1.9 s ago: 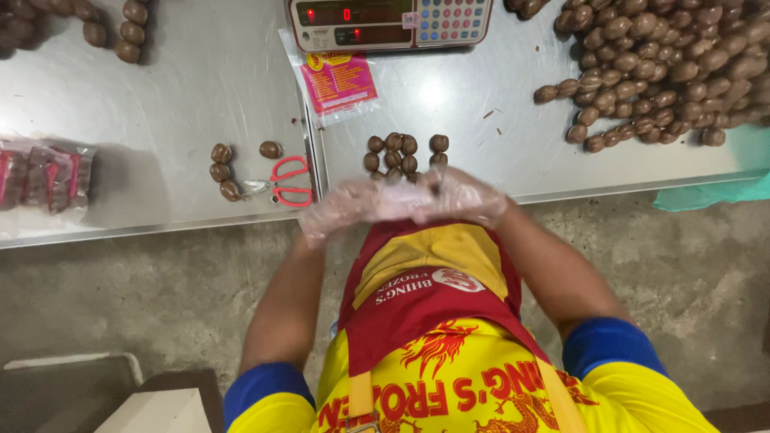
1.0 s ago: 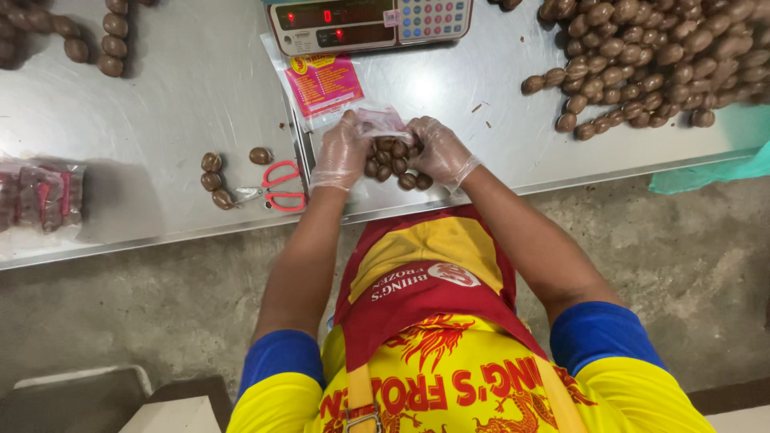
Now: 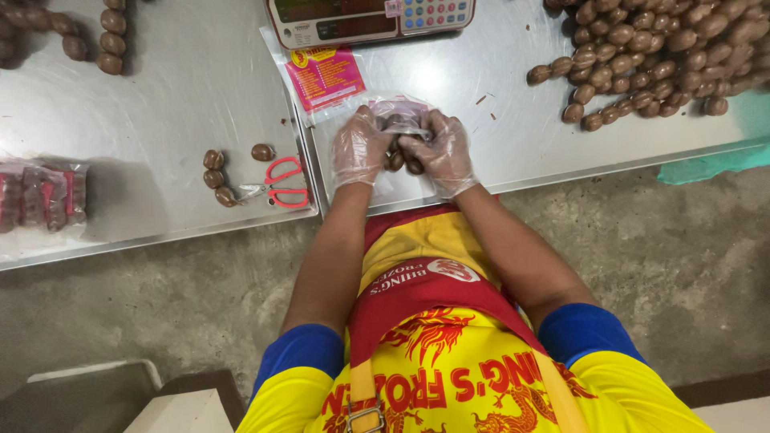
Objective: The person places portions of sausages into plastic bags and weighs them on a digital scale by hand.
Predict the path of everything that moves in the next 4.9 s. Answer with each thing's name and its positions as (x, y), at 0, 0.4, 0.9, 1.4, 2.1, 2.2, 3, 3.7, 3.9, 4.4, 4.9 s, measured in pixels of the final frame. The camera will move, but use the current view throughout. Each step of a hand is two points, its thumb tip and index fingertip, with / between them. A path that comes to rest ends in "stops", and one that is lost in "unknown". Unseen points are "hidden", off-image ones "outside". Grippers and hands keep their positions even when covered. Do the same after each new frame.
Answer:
clear plastic bag with pink and yellow label: (398, 115) (395, 120) (404, 124) (397, 105) (408, 115) (409, 119) (403, 115) (397, 135) (368, 137) (113, 175) (123, 204)
string of brown sausages: (402, 147) (395, 144) (405, 138) (398, 99) (408, 111) (409, 115) (403, 111) (396, 136) (367, 138) (118, 176) (125, 202)
left hand: (394, 130)/(374, 124) (397, 175)/(389, 124) (392, 168)/(397, 130) (368, 134)/(383, 118) (392, 138)/(401, 94) (396, 144)/(401, 97) (375, 138)/(390, 128) (403, 149)/(383, 138) (365, 150)/(371, 126) (84, 193)/(82, 186) (213, 203)/(208, 206)
right hand: (400, 146)/(423, 140) (407, 134)/(420, 116) (417, 171)/(414, 135) (430, 139)/(419, 121) (408, 147)/(418, 144) (409, 145)/(418, 142) (427, 151)/(427, 148) (403, 123)/(402, 116) (395, 127)/(395, 123) (409, 187)/(407, 182) (434, 173)/(432, 172)

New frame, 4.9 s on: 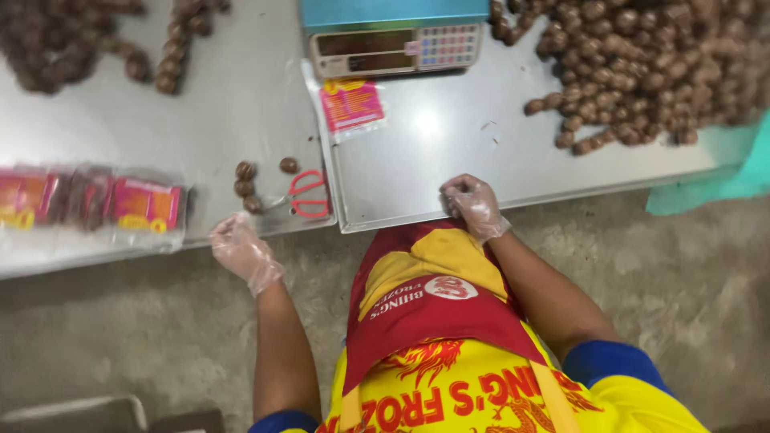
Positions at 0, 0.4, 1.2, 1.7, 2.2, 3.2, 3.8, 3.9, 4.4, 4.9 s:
string of brown sausages: hidden hidden hidden outside outside (636, 129) (627, 128) stops
left hand: (237, 220)/(232, 223) (331, 184)/(321, 183) (685, 56)/(692, 42) (728, 31)/(685, 35) unknown
right hand: (448, 190)/(446, 189) (456, 196)/(454, 196) (652, 159)/(645, 160) (746, 74)/(765, 70) outside (668, 126)/(665, 132) (654, 127)/(652, 132) (653, 131)/(651, 133) (652, 141)/(646, 141) (649, 140)/(643, 142)

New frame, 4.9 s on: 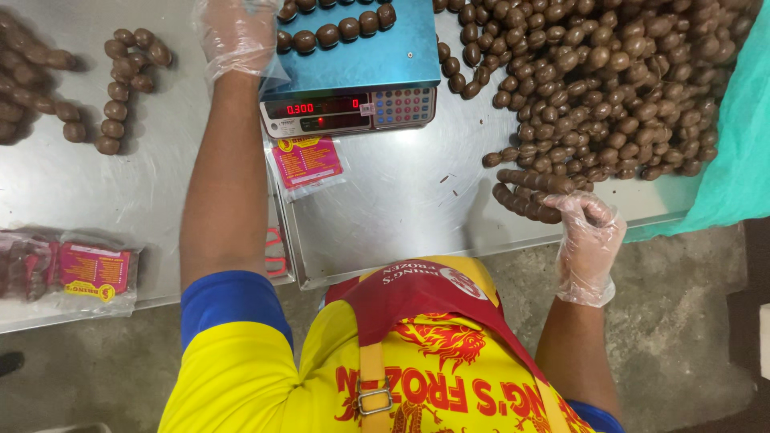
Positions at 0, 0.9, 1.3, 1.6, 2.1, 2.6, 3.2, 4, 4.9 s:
string of brown sausages: (331, 20) outside hidden hidden hidden hidden hidden hidden hidden
string of brown sausages: (534, 196) (390, 99) (272, 4) (304, 21) (307, 37) (307, 37) (364, 108) (417, 175) (429, 174)
left hand: outside (116, 88)/(98, 76) (301, 212)/(305, 197) (294, 212)/(292, 201) (318, 212)/(318, 198) (345, 206)/(346, 192) unknown
right hand: (563, 201)/(558, 202) (395, 84)/(399, 94) outside (355, 9)/(360, 16) (468, 131)/(466, 132) (469, 192)/(468, 192) (474, 193)/(473, 191) (549, 180)/(548, 176) (755, 162)/(758, 166)

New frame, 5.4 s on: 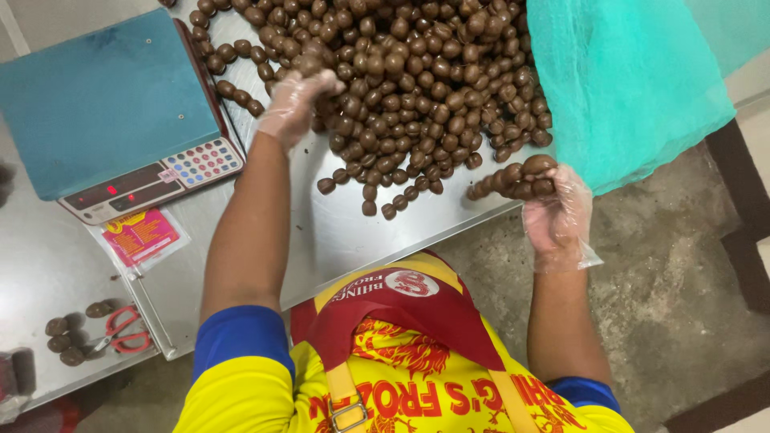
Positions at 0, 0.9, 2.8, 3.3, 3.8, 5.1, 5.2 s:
string of brown sausages: (318, 78) outside hidden outside hidden hidden hidden
string of brown sausages: (517, 180) (326, 218) (289, 231) (50, 215) (6, 116) (41, 121) (41, 121)
left hand: (336, 81)/(335, 82) outside unknown
right hand: (561, 168)/(550, 179) (358, 204)/(361, 205) (328, 221)/(326, 226) (61, 204)/(84, 202) (53, 97)/(73, 108) (324, 220)/(331, 220) (325, 222)/(332, 221)

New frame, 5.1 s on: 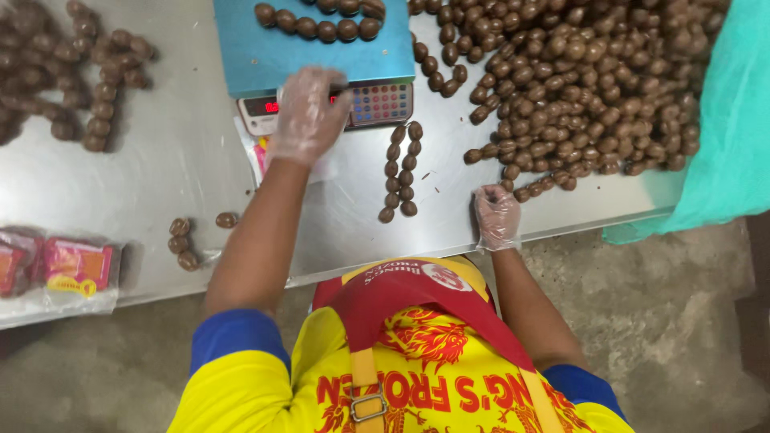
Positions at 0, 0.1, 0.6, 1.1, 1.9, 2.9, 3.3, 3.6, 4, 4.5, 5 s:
string of brown sausages: (322, 17) (322, 17) (375, 75) (385, 161) stops
string of brown sausages: hidden hidden hidden hidden (661, 162) (458, 151) (466, 161) (469, 58) outside (320, 16) (320, 16)
string of brown sausages: hidden hidden hidden hidden hidden (690, 117) (730, 122) outside (622, 116) (513, 173) (523, 154)
left hand: (347, 99)/(340, 84) (369, 60)/(361, 36) (409, 149)/(404, 135) (511, 140)/(506, 133) (674, 155)/(714, 144) (463, 159)/(465, 154) (473, 144)/(472, 152) (504, 43)/(486, 63) outside (186, 49)/(178, 69) (172, 98)/(166, 100)
right hand: (479, 192)/(482, 193) (479, 194)/(481, 194) (480, 200)/(479, 202) (650, 148)/(652, 136) (660, 166)/(662, 158) (627, 128)/(641, 122) (685, 113)/(675, 111) (768, 112)/(759, 117) (641, 111)/(631, 112) (547, 175)/(539, 177) (584, 160)/(570, 173)

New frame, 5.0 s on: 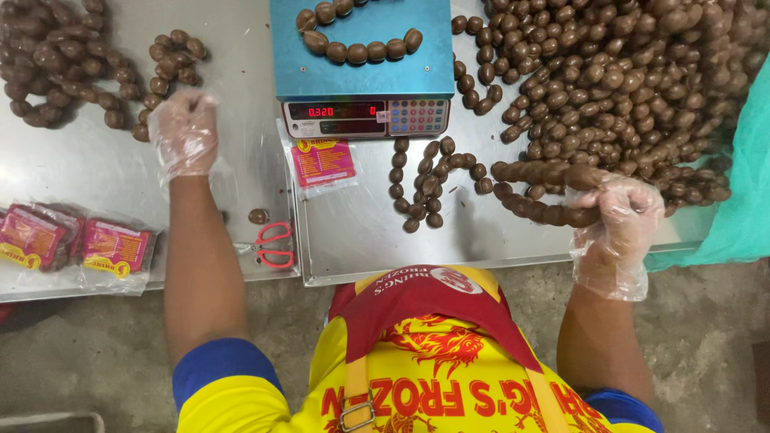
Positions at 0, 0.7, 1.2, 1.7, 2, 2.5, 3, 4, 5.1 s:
string of brown sausages: (355, 32) (362, 27) (257, 10) hidden hidden hidden hidden hidden hidden
string of brown sausages: (547, 192) (528, 183) (437, 55) outside (355, 25) (336, 31) (336, 31) (336, 31) (313, 30)
left hand: (208, 101)/(202, 102) (323, 12)/outside (207, 18)/outside (197, 151)/(198, 141) (275, 210)/(279, 208) (291, 183)/(290, 177) (309, 180)/(305, 178) (330, 182)/(324, 178) (384, 41)/(367, 18)
right hand: (606, 196)/(590, 206) (589, 195)/(584, 197) (519, 94)/(534, 83) outside (422, 7)/(425, 20) (493, 91)/(492, 93) (494, 219)/(493, 220) (496, 220)/(494, 220) (504, 216)/(502, 214)

